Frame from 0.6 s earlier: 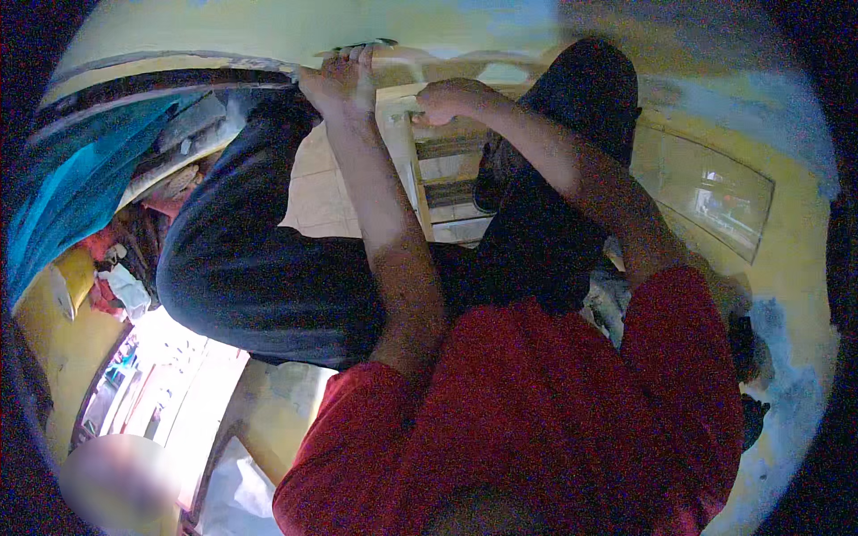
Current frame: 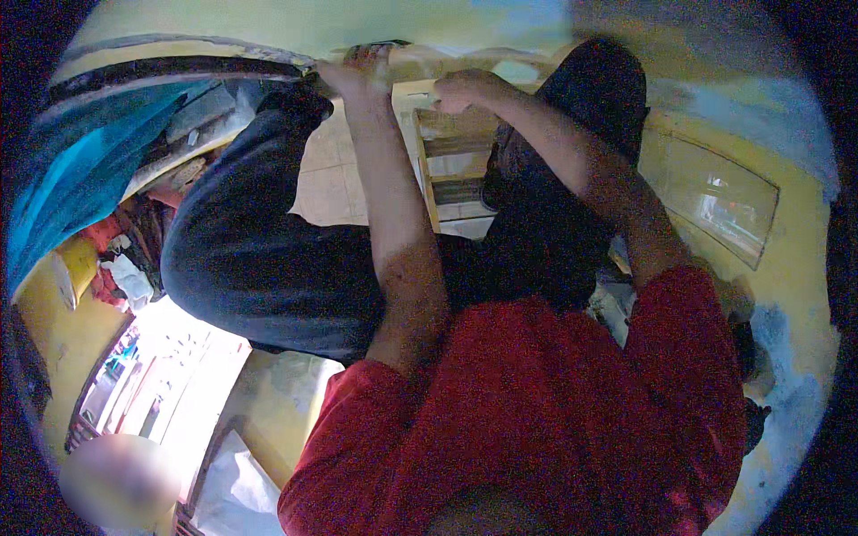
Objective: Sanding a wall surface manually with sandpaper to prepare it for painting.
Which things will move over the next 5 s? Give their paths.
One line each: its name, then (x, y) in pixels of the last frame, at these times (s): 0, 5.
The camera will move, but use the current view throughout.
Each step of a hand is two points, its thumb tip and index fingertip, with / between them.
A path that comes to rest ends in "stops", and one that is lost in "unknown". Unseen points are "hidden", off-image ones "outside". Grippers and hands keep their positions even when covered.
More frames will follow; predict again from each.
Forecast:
right hand: (429, 109)/(444, 104) (450, 101)/(448, 91)

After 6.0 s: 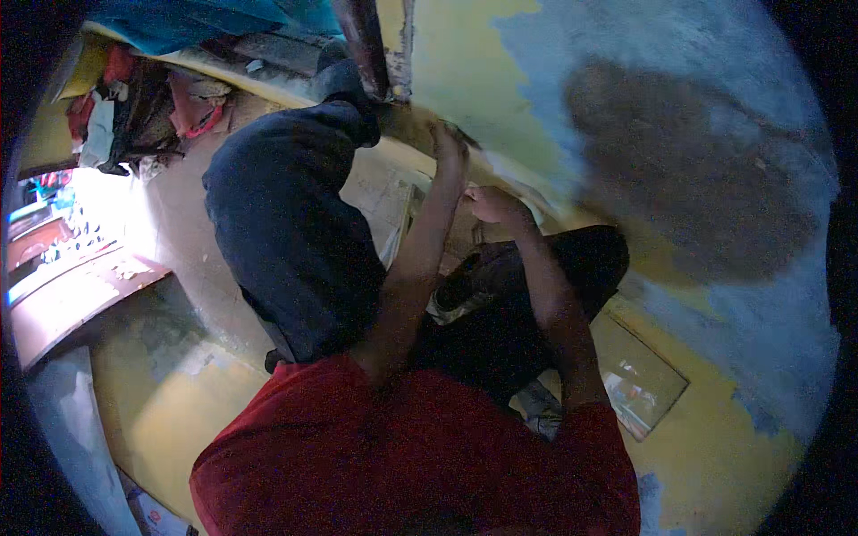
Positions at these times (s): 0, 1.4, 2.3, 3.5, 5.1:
folded green sandpaper sheet: (459, 134) (500, 133) (494, 128) (502, 134) (509, 129)
left hand: (432, 124)/(460, 121) (479, 113)/(503, 117) (460, 102)/(491, 109) (474, 101)/(511, 106) (489, 91)/(512, 91)
right hand: (454, 206)/(457, 191) (488, 196)/(505, 206) (470, 182)/(490, 195) (493, 181)/(504, 194) (482, 181)/(503, 196)

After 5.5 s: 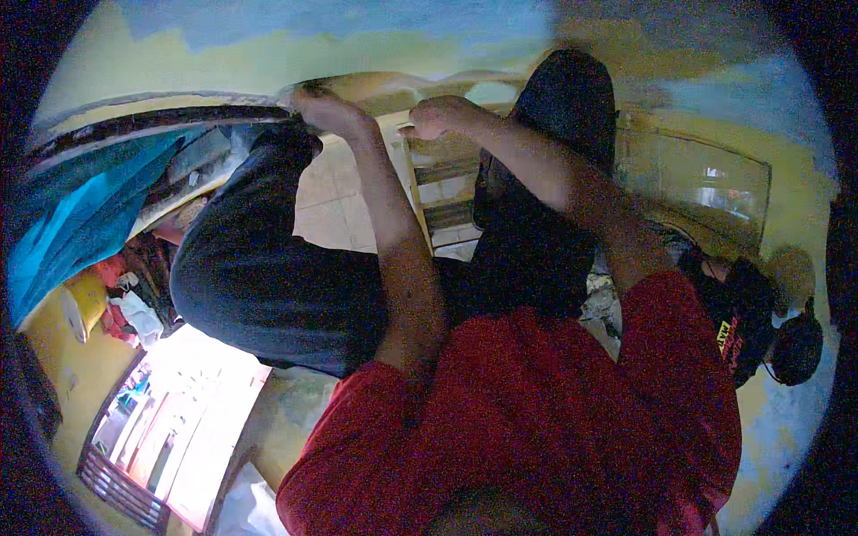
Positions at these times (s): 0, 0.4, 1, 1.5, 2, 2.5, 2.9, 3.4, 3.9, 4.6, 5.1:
folded green sandpaper sheet: (314, 88) (328, 86) (234, 77) (259, 96) (251, 96) (265, 77) (255, 105) (269, 60) (239, 76) (242, 50) (216, 52)
left hand: (286, 86)/(300, 66) (293, 90)/(310, 64) (226, 90)/(254, 57) (270, 84)/(299, 70) (259, 83)/(281, 67) (270, 73)/(306, 54) (272, 81)/(296, 72) (278, 58)/(302, 48) (262, 43)/(299, 21) (266, 41)/(291, 22) (239, 42)/(260, 27)
right hand: (393, 135)/(427, 128) (395, 131)/(426, 121) (404, 137)/(438, 129) (399, 139)/(431, 127) (411, 136)/(438, 126) (414, 128)/(435, 126) (411, 138)/(434, 133) (419, 130)/(432, 119) (441, 116)/(436, 106) (424, 127)/(416, 115) (421, 121)/(414, 110)

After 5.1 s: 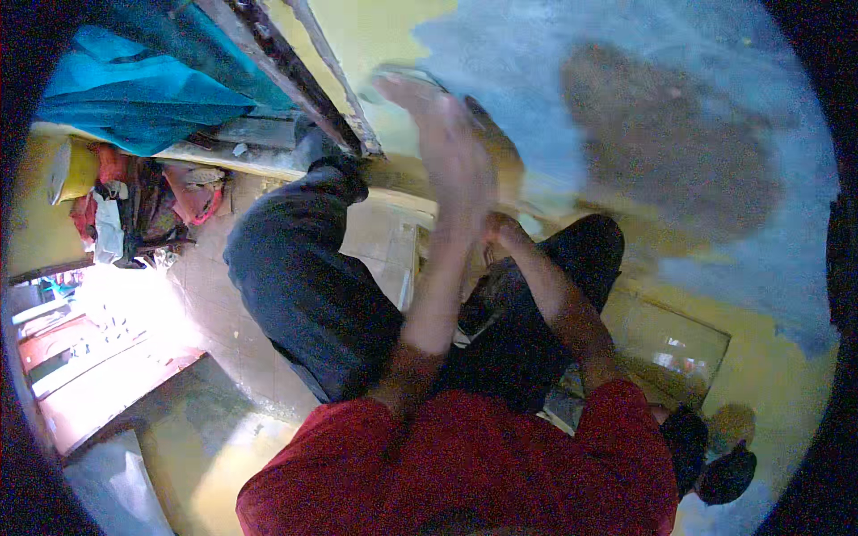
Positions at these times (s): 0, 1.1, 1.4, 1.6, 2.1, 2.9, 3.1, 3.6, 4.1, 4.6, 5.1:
folded green sandpaper sheet: (399, 80) (441, 75) (421, 60) (391, 33) (434, 27) (468, 52) (463, 57) outside outside outside outside
left hand: (431, 93)/(432, 87) (500, 95)/(448, 61) (453, 70)/(426, 50) (457, 60)/(433, 49) (498, 46)/(429, 4) (528, 91)/(499, 64) (514, 89)/(472, 42) (438, 29)/(434, 24) (608, 59)/outside (595, 32)/outside (603, 39)/outside

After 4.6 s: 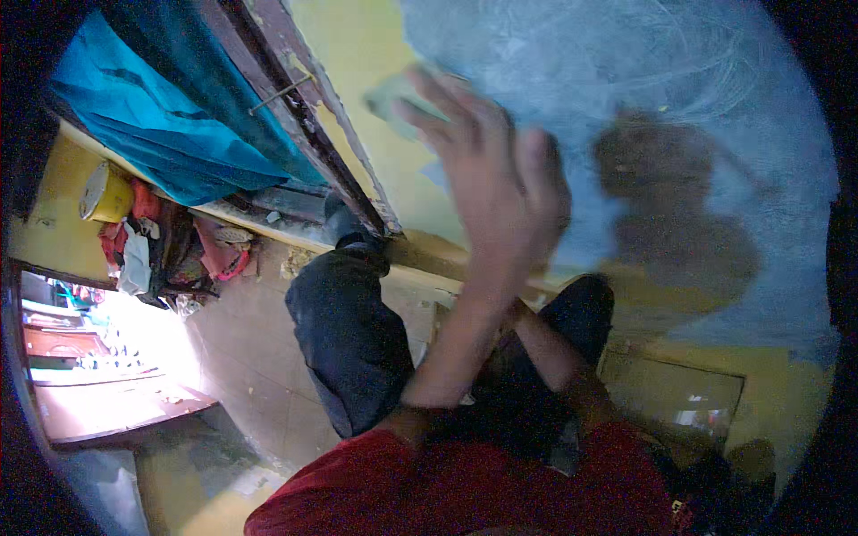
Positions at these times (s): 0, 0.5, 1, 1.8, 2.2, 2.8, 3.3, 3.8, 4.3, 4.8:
folded green sandpaper sheet: (413, 102) (453, 118) (428, 109) (431, 111) (424, 110) (395, 137) (427, 152) (426, 154) (374, 89) (417, 114)
left hand: (545, 133)/(470, 88) (549, 139)/(477, 89) (541, 136)/(474, 85) (534, 140)/(475, 86) (523, 137)/(465, 87) (461, 150)/(415, 127) (454, 159)/(424, 137) (481, 166)/(438, 137) (463, 100)/(413, 67) (510, 139)/(452, 91)

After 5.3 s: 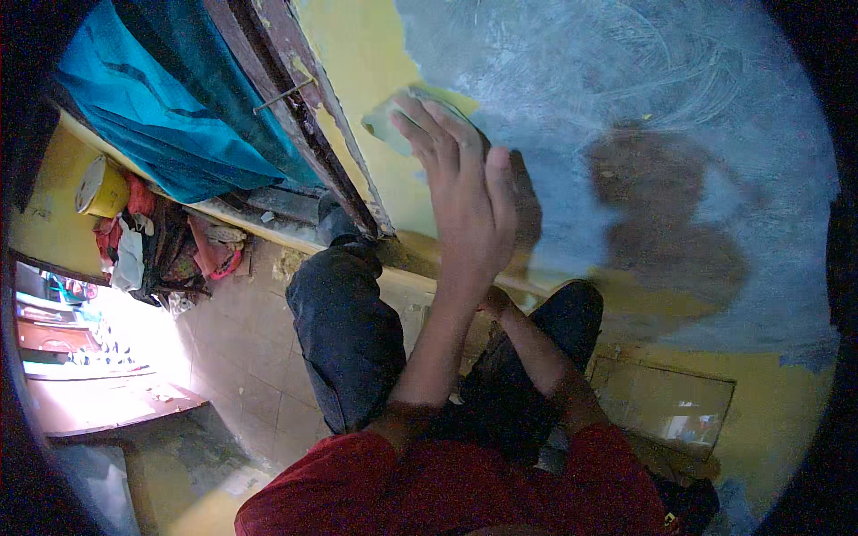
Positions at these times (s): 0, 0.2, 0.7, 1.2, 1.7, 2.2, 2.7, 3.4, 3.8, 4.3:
folded green sandpaper sheet: (398, 116) (394, 115) (340, 46) (395, 88) (406, 99) (445, 129) (408, 98) (445, 136) (417, 107) (430, 120)
right hand: (450, 295)/(449, 296) (446, 304)/(453, 300) (446, 300)/(456, 296) (447, 296)/(472, 301) (447, 294)/(450, 288) (452, 294)/(446, 283) (449, 291)/(448, 283) (453, 290)/(455, 288) stops

